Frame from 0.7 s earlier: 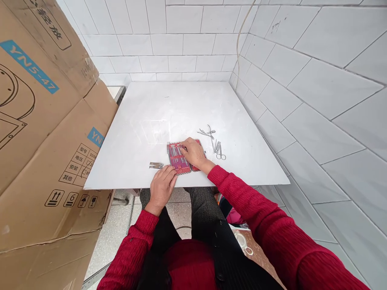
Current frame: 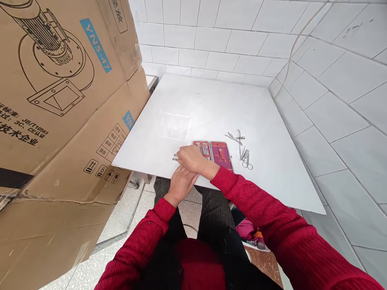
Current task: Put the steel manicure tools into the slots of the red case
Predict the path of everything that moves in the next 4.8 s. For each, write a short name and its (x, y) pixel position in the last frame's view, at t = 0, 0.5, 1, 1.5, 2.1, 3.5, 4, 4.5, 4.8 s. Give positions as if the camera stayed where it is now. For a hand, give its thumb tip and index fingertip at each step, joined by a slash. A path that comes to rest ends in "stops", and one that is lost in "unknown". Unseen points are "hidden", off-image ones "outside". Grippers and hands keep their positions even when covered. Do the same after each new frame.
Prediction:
steel nail clipper: (177, 155) (176, 156) (184, 152) (208, 165) (203, 168) hidden hidden hidden hidden
steel nail clipper: (175, 160) (175, 160) (175, 160) (175, 160) (175, 160) (175, 160) (179, 155) (181, 154) (182, 154)
right hand: (180, 159)/(181, 159) (179, 160)/(180, 159) (189, 155)/(187, 152) (215, 168)/(212, 165) (211, 170)/(206, 168) (184, 154)/(184, 156) stops

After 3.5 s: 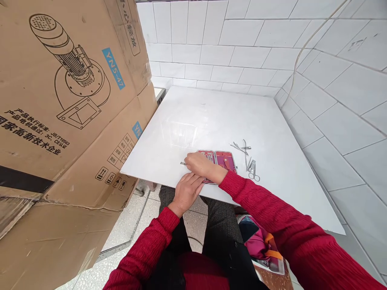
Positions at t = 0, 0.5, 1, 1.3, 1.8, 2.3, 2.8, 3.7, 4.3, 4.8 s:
steel nail clipper: (184, 164) (184, 165) (187, 164) (188, 164) (214, 172) (212, 178) (206, 175) (209, 172) (209, 173) hidden
left hand: (203, 185)/(206, 179) (203, 185)/(206, 179) (204, 184)/(207, 179) (203, 184)/(207, 179) (204, 184)/(206, 178) (204, 183)/(207, 179) (203, 183)/(206, 178) (207, 180)/(211, 173) stops
right hand: (190, 164)/(190, 166) (189, 165)/(189, 167) (190, 167)/(190, 166) (192, 165)/(191, 164) (220, 174)/(218, 172) (218, 175)/(216, 175) (210, 176)/(209, 176) (207, 173)/(206, 175) stops

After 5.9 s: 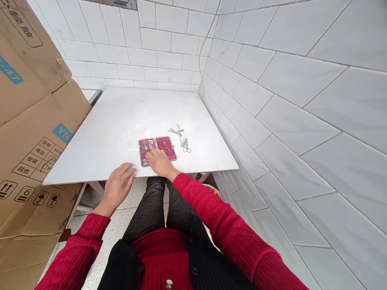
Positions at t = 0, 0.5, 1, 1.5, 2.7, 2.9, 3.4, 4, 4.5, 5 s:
flat steel nail file: hidden hidden hidden hidden hidden hidden hidden (170, 133) (168, 137) (168, 142)
left hand: (133, 174)/(137, 171) (147, 138)/(149, 137) (148, 137)/(151, 141) stops
right hand: (148, 160)/(148, 159) (151, 154)/(150, 154) (176, 132)/(174, 135) (178, 132)/(178, 137) (175, 135)/(175, 138) (174, 134)/(175, 138) (176, 134)/(175, 137) (167, 133)/(168, 133) (166, 136)/(164, 130) (166, 140)/(164, 136)

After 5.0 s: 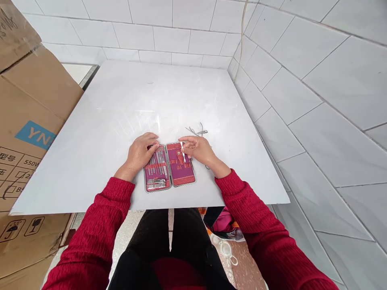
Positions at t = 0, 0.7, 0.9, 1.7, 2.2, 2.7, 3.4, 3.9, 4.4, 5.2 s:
flat steel nail file: (183, 151) (184, 155) (185, 156) (184, 163) stops
thin steel cuticle pusher: (191, 131) (191, 131) (191, 131) (191, 131) (191, 131) (191, 131) (181, 135) (184, 132) (183, 134) (193, 190)
left hand: (158, 145)/(160, 149) (158, 145)/(160, 149) (158, 145)/(161, 150) (159, 145)/(161, 150) (158, 145)/(161, 150) (157, 145)/(159, 151) (156, 145)/(159, 151) (156, 146)/(157, 152) (156, 147)/(158, 153) (170, 197)/(172, 182)
right hand: (180, 150)/(178, 142) (183, 151)/(180, 149) (185, 149)/(182, 150) (186, 155)/(184, 159) (203, 136)/(199, 138) (201, 135)/(198, 140) (195, 133)/(193, 139) (196, 133)/(194, 137) (192, 138)/(188, 132) (192, 163)/(189, 150)

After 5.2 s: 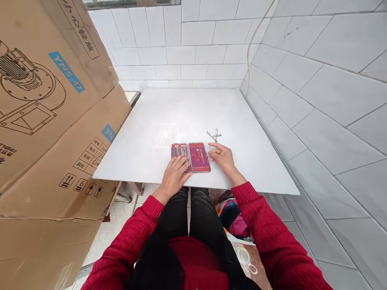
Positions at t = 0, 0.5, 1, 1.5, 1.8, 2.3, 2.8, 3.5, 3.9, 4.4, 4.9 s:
right hand: (209, 153)/(207, 146) (208, 145)/(204, 140) (206, 146)/(201, 141) (206, 147)/(201, 142) (205, 147)/(201, 144) (201, 148)/(202, 150) (215, 145)/(212, 147) (217, 138)/(214, 141) (220, 138)/(217, 141) (222, 140)/(220, 142) (219, 146)/(217, 148)

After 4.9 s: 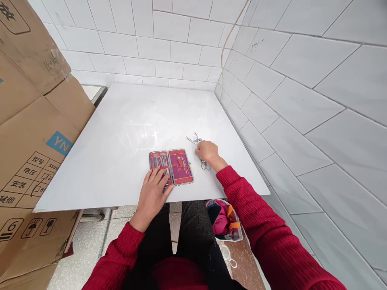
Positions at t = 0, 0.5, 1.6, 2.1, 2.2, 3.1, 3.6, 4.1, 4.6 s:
steel tweezers: (198, 153) (189, 154) (186, 158) stops
steel cuticle nippers: (195, 140) (195, 140) (195, 140) (195, 140) (195, 140) (190, 138) (182, 140) (180, 144) (180, 146)
left hand: (173, 185)/(172, 177) (173, 185)/(172, 178) (174, 184)/(172, 177) (173, 185)/(171, 177) (173, 184)/(171, 177) (171, 170)/(172, 163) (172, 145)/(174, 139) (182, 156)/(181, 155) (182, 154)/(182, 158)
right hand: (200, 152)/(199, 154) (188, 148)/(190, 148) (185, 153)/(181, 151) (187, 157)/(182, 154) (186, 157)/(182, 154) (192, 141)/(191, 140) (184, 144)/(182, 130) (185, 143)/(184, 133) (185, 144)/(183, 135)

